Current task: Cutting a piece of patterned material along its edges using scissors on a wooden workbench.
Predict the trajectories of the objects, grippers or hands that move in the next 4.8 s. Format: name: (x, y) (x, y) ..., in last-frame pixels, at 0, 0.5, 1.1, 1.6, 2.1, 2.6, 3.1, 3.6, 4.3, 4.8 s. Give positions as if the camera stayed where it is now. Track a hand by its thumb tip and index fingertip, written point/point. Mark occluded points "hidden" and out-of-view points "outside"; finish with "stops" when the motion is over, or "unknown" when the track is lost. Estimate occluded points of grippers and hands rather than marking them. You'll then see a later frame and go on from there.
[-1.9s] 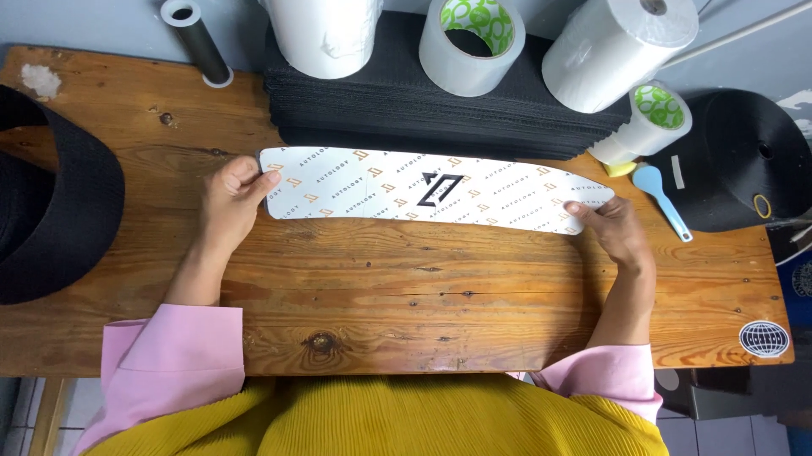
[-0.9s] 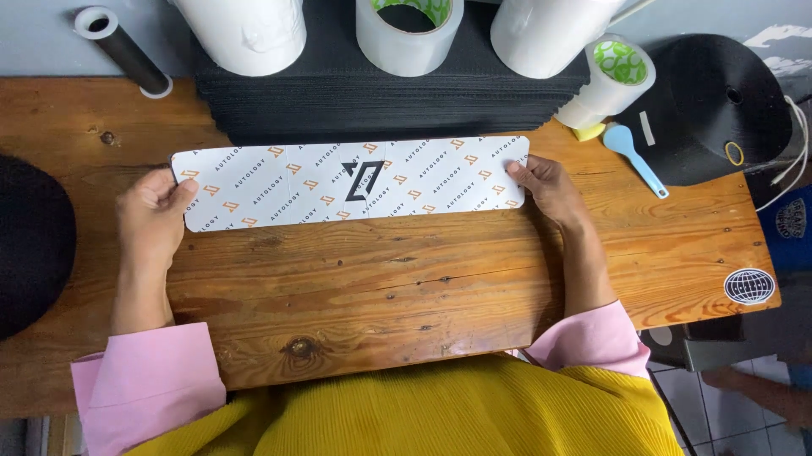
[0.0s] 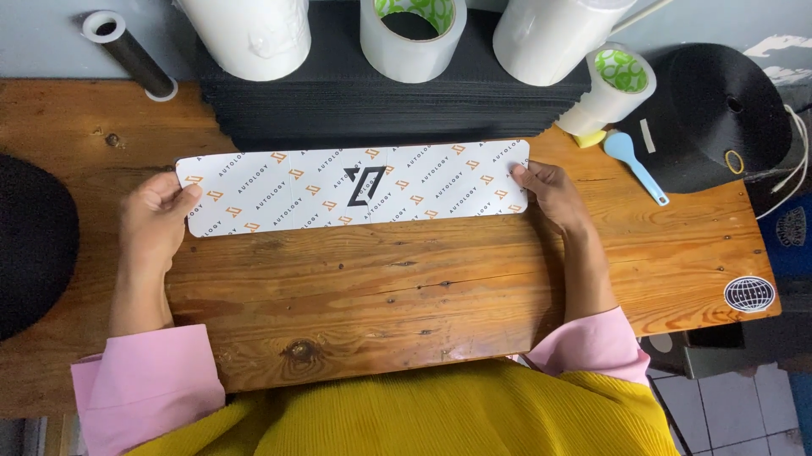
left hand: (198, 189)/(199, 175) (197, 185)/(193, 172) (187, 170)/(189, 181) (177, 165)/(178, 188) (178, 166)/(180, 190) (174, 163)/(174, 192) (173, 165)/(180, 183) (173, 165)/(180, 189) (178, 165)/(186, 184) (202, 167)/(205, 189)
right hand: (512, 169)/(502, 177) (517, 165)/(509, 174) (532, 156)/(529, 172) (521, 157)/(508, 170) (518, 159)/(497, 167) (520, 160)/(504, 162) (504, 172)/(511, 186) (505, 175)/(498, 174) (507, 170)/(513, 181) (524, 163)/(533, 177)

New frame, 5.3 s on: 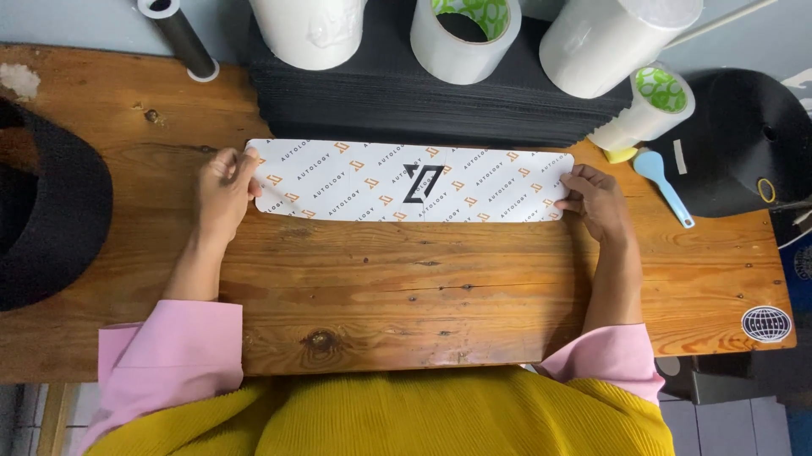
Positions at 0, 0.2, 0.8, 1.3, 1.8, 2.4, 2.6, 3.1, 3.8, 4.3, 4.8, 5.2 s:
white logo-patterned strip with black backing: (420, 184) (419, 182) (424, 184) (427, 185) (428, 184) (431, 186) (430, 186) (418, 183) (397, 176) (396, 175) (396, 176) (401, 179)
left hand: (255, 153)/(254, 172) (255, 150)/(257, 168) (263, 159)/(261, 155) (260, 154)/(262, 159) (266, 151)/(282, 159) (272, 159)/(277, 167) (267, 164)/(270, 174) (251, 157)/(254, 173) (228, 149)/(222, 174) (226, 149)/(225, 172) (226, 150)/(218, 175) (224, 147)/(228, 160)

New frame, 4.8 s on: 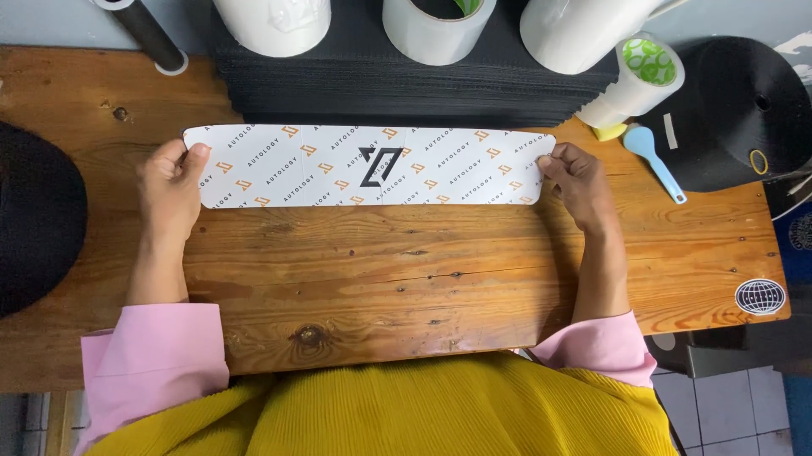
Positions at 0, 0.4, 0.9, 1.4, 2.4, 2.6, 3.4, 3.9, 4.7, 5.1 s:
white logo-patterned strip with black backing: (377, 166) (383, 170) (391, 175) (379, 184) (424, 213) (439, 194) (409, 190) (377, 211) (379, 199) (375, 197)
left hand: (201, 147)/(195, 174) (198, 145)/(205, 158) (203, 148)/(204, 160) (182, 154)/(190, 154) (390, 241)/(378, 181) (454, 249)/(422, 262) (325, 199)/(322, 190) (297, 190)/(288, 207) (296, 172)/(299, 191) (301, 179)/(301, 189)
right hand: (542, 158)/(548, 171) (540, 161)/(536, 166) (549, 173)/(548, 176) (540, 156)/(547, 135) (389, 141)/(400, 158) (413, 106)/(420, 129) (554, 165)/(556, 156) (511, 200)/(523, 180) (514, 199)/(520, 195) (519, 197)/(518, 204)

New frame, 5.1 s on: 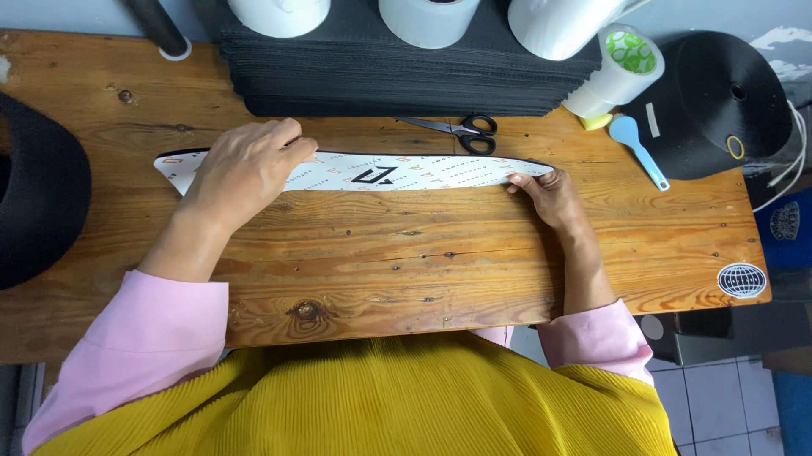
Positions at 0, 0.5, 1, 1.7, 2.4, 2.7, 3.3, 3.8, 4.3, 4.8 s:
white logo-patterned strip with black backing: (373, 172) (392, 159) (421, 146) (421, 145) (422, 147) (424, 145) (430, 126) (442, 132) (442, 176) (446, 208)
left hand: (303, 150)/(302, 160) (263, 157)/(254, 146) (250, 138)/(235, 135) (244, 139)/(232, 135) (245, 138)/(234, 135) (242, 139)/(233, 135) (271, 151)/(247, 121) (269, 151)/(260, 137) (259, 204)/(265, 201) (291, 261)/(291, 260)
right hand: (511, 177)/(509, 184) (528, 170)/(527, 169) (550, 154)/(547, 151) (551, 153)/(549, 150) (553, 154)/(553, 150) (553, 152)/(553, 148) (562, 148)/(562, 145) (567, 145)/(567, 143) (566, 153)/(563, 152) (560, 150)/(554, 146)

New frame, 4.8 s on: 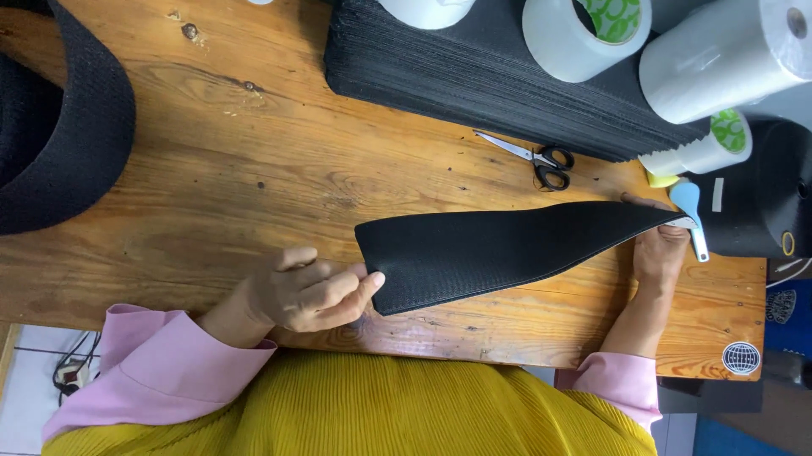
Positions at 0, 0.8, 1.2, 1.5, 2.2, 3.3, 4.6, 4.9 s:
white logo-patterned strip with black backing: (527, 246) (472, 170) (457, 169) (469, 164) (469, 165) (374, 224) (396, 241) (386, 229)
left hand: (373, 279)/(377, 280) (273, 135)/(253, 132) (257, 114)/(241, 100) (274, 109)/(270, 125) (278, 109)/(273, 119) (148, 220)/(140, 212) (524, 189)/(488, 197) (506, 194)/(473, 195)
right hand: (637, 205)/(632, 199) (594, 205)/(595, 209) (586, 206)/(577, 207) (596, 202)/(587, 201) (595, 202)/(588, 198) (538, 244)/(540, 254) (524, 222)/(535, 234) (518, 217)/(524, 227)

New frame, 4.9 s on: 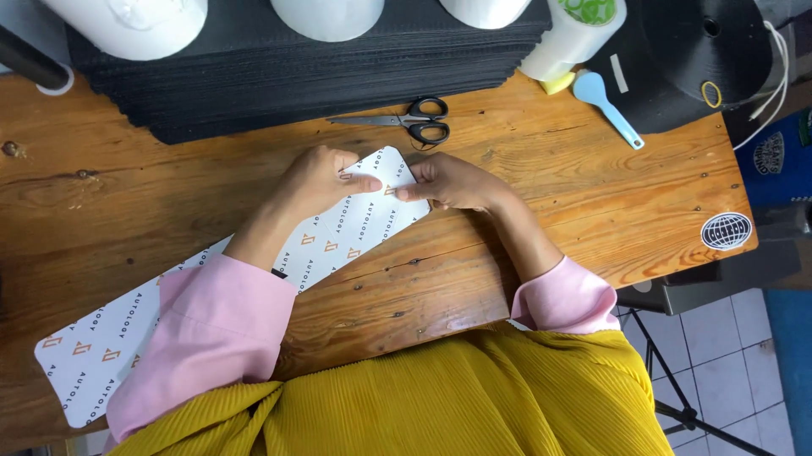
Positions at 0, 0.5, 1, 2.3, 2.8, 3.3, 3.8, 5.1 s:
black-handled scissors: (403, 120) (403, 120) (403, 120) (403, 120) (403, 120) (403, 120) (403, 120) (426, 137)
right hand: (395, 196)/(408, 203) (405, 201)/(405, 203) (420, 181)/(408, 192) (409, 191)/(416, 201) (413, 184)/(419, 202) (415, 178)/(419, 201) (419, 162)/(419, 179) (446, 151)/(454, 136)

